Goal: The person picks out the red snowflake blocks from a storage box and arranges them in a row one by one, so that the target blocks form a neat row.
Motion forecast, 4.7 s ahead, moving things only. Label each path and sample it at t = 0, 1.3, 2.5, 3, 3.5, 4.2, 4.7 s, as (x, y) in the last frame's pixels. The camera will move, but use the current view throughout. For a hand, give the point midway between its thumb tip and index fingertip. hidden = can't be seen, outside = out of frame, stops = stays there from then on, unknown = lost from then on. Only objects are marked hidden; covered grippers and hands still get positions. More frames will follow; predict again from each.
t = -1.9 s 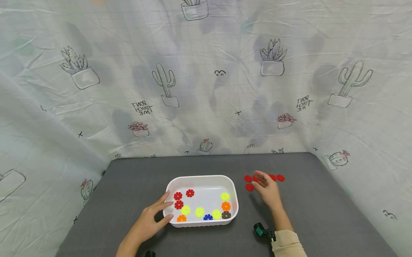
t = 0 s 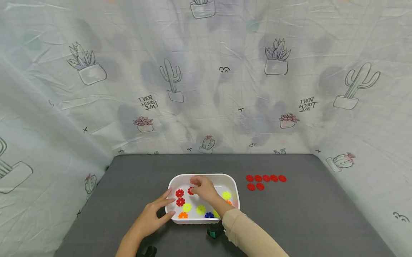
red snowflake block: (191, 191) (192, 194) (193, 188) (206, 184) (233, 178) (267, 179) (269, 185)
right hand: (187, 187) (188, 198) (190, 189) (204, 185) (232, 179) (266, 181) (269, 185)

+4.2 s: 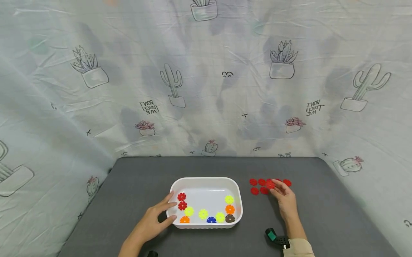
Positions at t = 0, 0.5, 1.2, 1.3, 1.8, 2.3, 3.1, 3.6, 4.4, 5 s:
red snowflake block: (270, 184) (272, 191) stops
right hand: (270, 186) (273, 190) (274, 192) (274, 192) (276, 190) (264, 185) (225, 183) (187, 185) (177, 198) (177, 207)

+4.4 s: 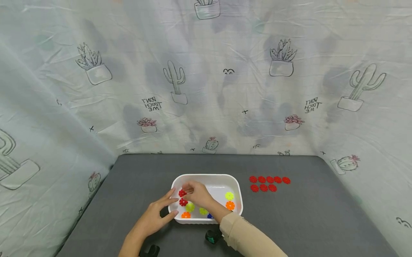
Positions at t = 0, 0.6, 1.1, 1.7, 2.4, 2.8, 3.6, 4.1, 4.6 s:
red snowflake block: (183, 202) (183, 202) (183, 202) (183, 201) (185, 193) (186, 189) (222, 177) (248, 173) (276, 178)
right hand: (180, 194) (179, 203) (180, 205) (180, 203) (180, 198) (183, 192) (221, 178) (248, 175) (276, 179)

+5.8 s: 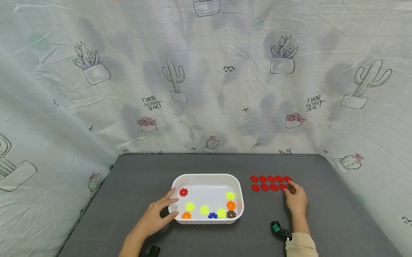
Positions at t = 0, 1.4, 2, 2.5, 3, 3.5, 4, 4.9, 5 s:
red snowflake block: (183, 192) (183, 192) (183, 192) (183, 192) (183, 191) (184, 191) (184, 190) (197, 177) (203, 175)
right hand: (288, 187) (220, 178) (182, 181) (179, 188) (180, 191) (181, 193) (180, 193) (195, 178) (202, 176)

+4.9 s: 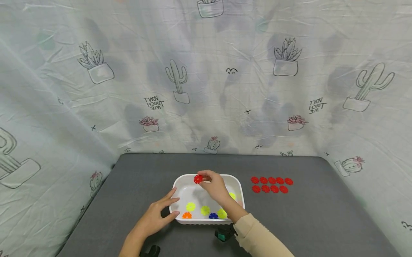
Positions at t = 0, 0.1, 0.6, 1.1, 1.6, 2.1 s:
red snowflake block: (198, 179) (204, 178) (239, 175) (278, 182) (292, 188) (293, 189)
right hand: (196, 180) (203, 178) (239, 176) (279, 183) (294, 190) (296, 191)

